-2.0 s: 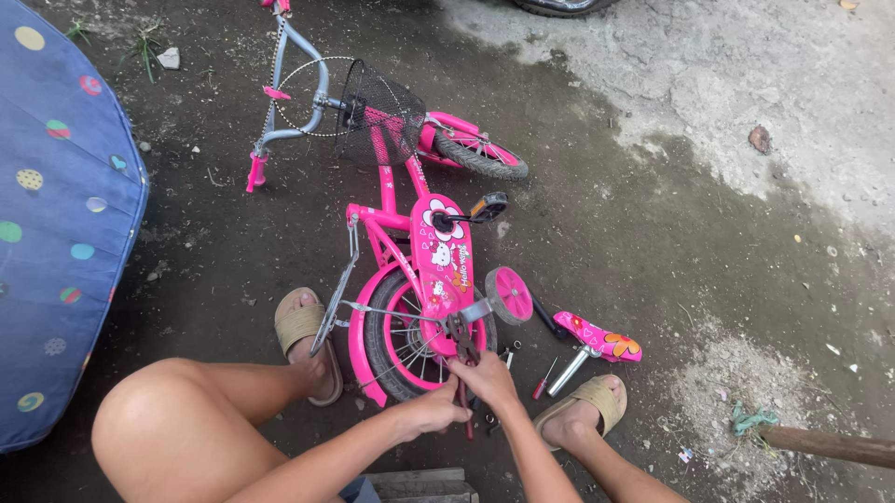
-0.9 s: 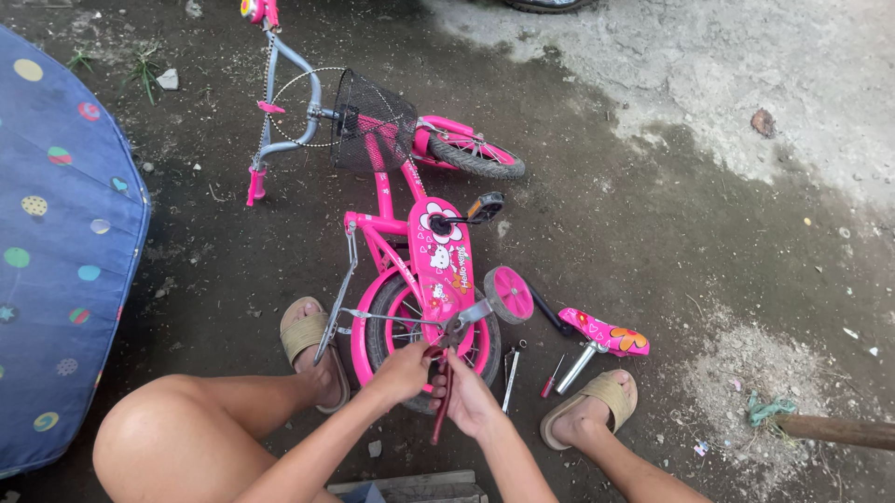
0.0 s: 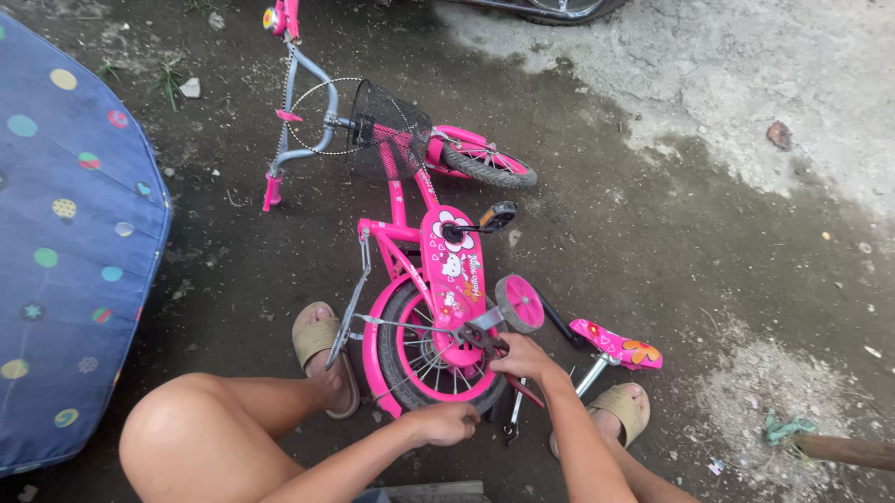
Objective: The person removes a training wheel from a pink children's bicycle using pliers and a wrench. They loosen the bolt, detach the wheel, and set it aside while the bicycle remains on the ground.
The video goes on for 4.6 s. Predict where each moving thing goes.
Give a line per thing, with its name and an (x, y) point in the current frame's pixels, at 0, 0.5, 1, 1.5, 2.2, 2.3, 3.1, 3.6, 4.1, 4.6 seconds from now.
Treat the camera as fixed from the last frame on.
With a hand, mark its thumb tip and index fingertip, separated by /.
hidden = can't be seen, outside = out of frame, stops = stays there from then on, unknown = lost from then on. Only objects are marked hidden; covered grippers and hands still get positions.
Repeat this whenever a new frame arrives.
red-handled pliers: (499, 355) (482, 375) (521, 435) (524, 430) (518, 419) stops
left hand: (473, 430)/(477, 417) (468, 406)/(465, 383) (465, 348)/(462, 328) (478, 329)/(467, 326) (479, 328)/(467, 328) (483, 333)/(466, 329) (479, 336)/(476, 325) (478, 335)/(476, 326) (475, 327)/(473, 321) (475, 330)/(465, 330)
right hand: (492, 367)/(498, 354) (468, 355)/(467, 367) (499, 431)/(506, 438) (497, 427)/(506, 436) (493, 421)/(499, 428) stops

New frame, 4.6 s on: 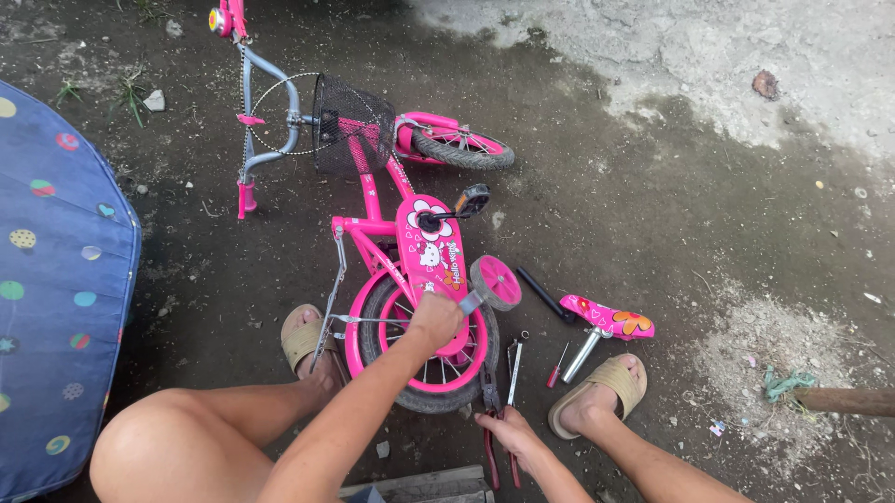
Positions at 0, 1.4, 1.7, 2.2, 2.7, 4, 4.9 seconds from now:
red-handled pliers: (494, 409) (517, 401) (530, 401) (545, 408) (530, 424) stops
pink training wheel with metal bracket: (492, 284) (492, 284) (492, 284) (504, 298) (496, 306) (588, 425) (517, 224)
left hand: (454, 321)/(446, 322) (469, 317)/(446, 314) (468, 318)/(449, 315) (464, 317)/(445, 325) (474, 325)/(463, 331) (479, 441)/(469, 409) (389, 318)/(391, 306)
right hand: (478, 414)/(487, 419) (502, 403)/(506, 413) (514, 399)/(524, 410) (529, 398)/(546, 397) (485, 288)/(491, 280) (511, 369)/(503, 376) (532, 362)/(533, 344)

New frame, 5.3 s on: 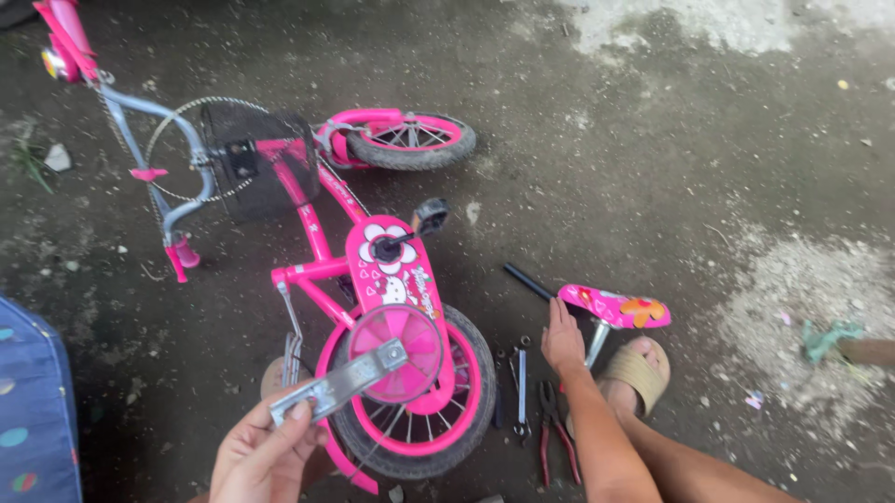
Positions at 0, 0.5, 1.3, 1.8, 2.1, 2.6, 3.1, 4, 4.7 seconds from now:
pink training wheel with metal bracket: (393, 355) (390, 349) outside outside outside outside outside outside outside
black kickstand: (530, 282) (553, 299) (340, 485) outside outside outside outside outside outside
left hand: (297, 412)/(308, 387) (287, 406)/(313, 380) outside outside (224, 493)/(265, 459) (123, 497)/(182, 468) outside/(213, 471) outside outside
right hand: (546, 331)/(555, 298) (561, 318)/(571, 305) outside/(437, 457) outside/(413, 452) outside/(474, 433) (598, 460)/(600, 430) (549, 499)/(551, 431) outside outside

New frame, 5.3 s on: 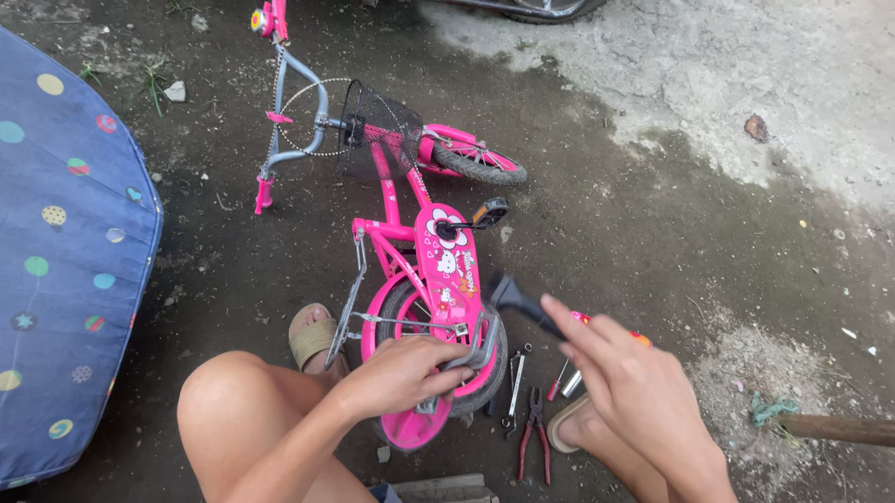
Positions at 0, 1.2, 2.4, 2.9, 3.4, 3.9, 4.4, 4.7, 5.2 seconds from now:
pink training wheel with metal bracket: (422, 402) (444, 365) (432, 326) (381, 291) (391, 299) (389, 303) (385, 305) (386, 303) (397, 307)
black kickstand: (533, 310) (501, 379) (465, 387) (515, 339) (455, 355) (462, 328) (505, 304) (518, 310) (485, 324)
left hand: (467, 375)/(469, 357) (462, 339)/(464, 321) (440, 306)/(432, 286) (369, 256)/(366, 253) (376, 259)/(373, 252) (376, 267)/(374, 262) (366, 261)/(369, 260) (375, 265)/(374, 261) (396, 271)/(392, 262)
right hand: (566, 365)/(546, 302) (543, 422)/(518, 362) (480, 413)/(469, 374) (520, 365)/(520, 339) (481, 376)/(479, 349) (488, 355)/(486, 328) (526, 308)/(505, 297) (532, 315)/(519, 303) (518, 358)/(511, 332)

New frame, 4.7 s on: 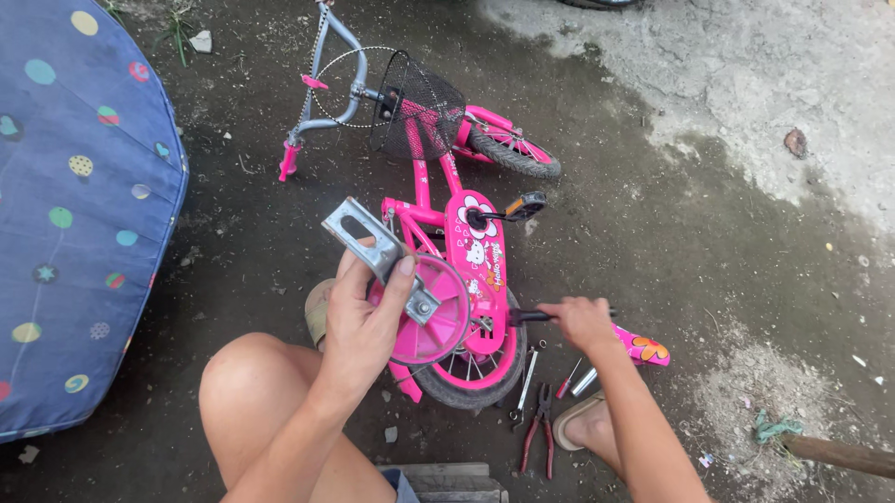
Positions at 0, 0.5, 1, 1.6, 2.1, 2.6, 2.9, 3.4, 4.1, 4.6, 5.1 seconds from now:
pink training wheel with metal bracket: (420, 307) (429, 311) (428, 309) (428, 332) (423, 331) (425, 330) (423, 324) (426, 334) (451, 384) (432, 338) (444, 356)
black kickstand: (543, 314) (509, 328) (509, 343) (523, 354) (501, 356) (562, 349) (557, 357) stops
small metal axle plate: (484, 324) (484, 324) (484, 324) (484, 324) (484, 324) (484, 324) (495, 326) (533, 322) (518, 352) (489, 295) (502, 317)
left hand: (411, 265)/(408, 260) (431, 273)/(425, 261) (426, 268)/(423, 257) (434, 290)/(433, 284) (415, 282)/(417, 279) (408, 281)/(412, 276) (397, 277)/(402, 269) (401, 285)/(409, 283) (475, 345)/(474, 339) (430, 296)/(427, 290) (454, 317)/(451, 312)
right hand: (549, 316)/(536, 303) (533, 361)/(527, 333) (520, 376)/(521, 349) (509, 376)/(514, 355) (498, 388)/(507, 355) (529, 357)/(549, 342) (471, 329)/(484, 314) (520, 316)/(511, 306) (495, 354)/(485, 346) (477, 328)/(480, 320) (476, 321)/(484, 329)

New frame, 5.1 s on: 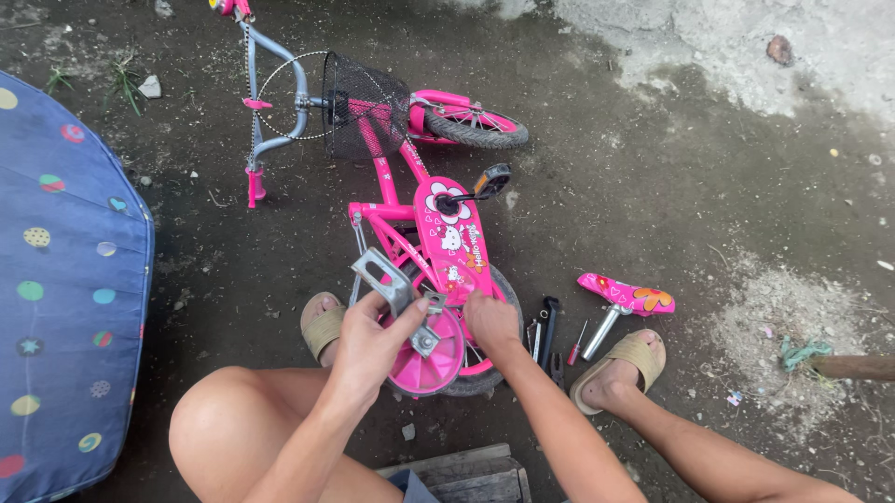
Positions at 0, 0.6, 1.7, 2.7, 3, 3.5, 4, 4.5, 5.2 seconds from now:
pink training wheel with metal bracket: (421, 347) (446, 372) (414, 335) (409, 332) (407, 332) (411, 333) (410, 334) (403, 331) (402, 329)
small metal axle plate: (432, 302) (450, 329) (467, 309) (466, 307) (465, 308) (462, 308) (458, 311) stops
left hand: (424, 305)/(423, 301) (446, 319)/(452, 314) (403, 287)/(412, 290) (395, 284)/(403, 286) (397, 286)/(405, 288) (398, 287)/(406, 286) (398, 289)/(406, 286) (389, 285)/(397, 286) (388, 283)/(396, 283)
right hand: (470, 302)/(480, 308) (476, 325)/(467, 305) (479, 309)/(473, 296) (488, 300)/(476, 290) (486, 305)/(472, 289) (478, 314)/(474, 292) (475, 320)/(463, 297) stops

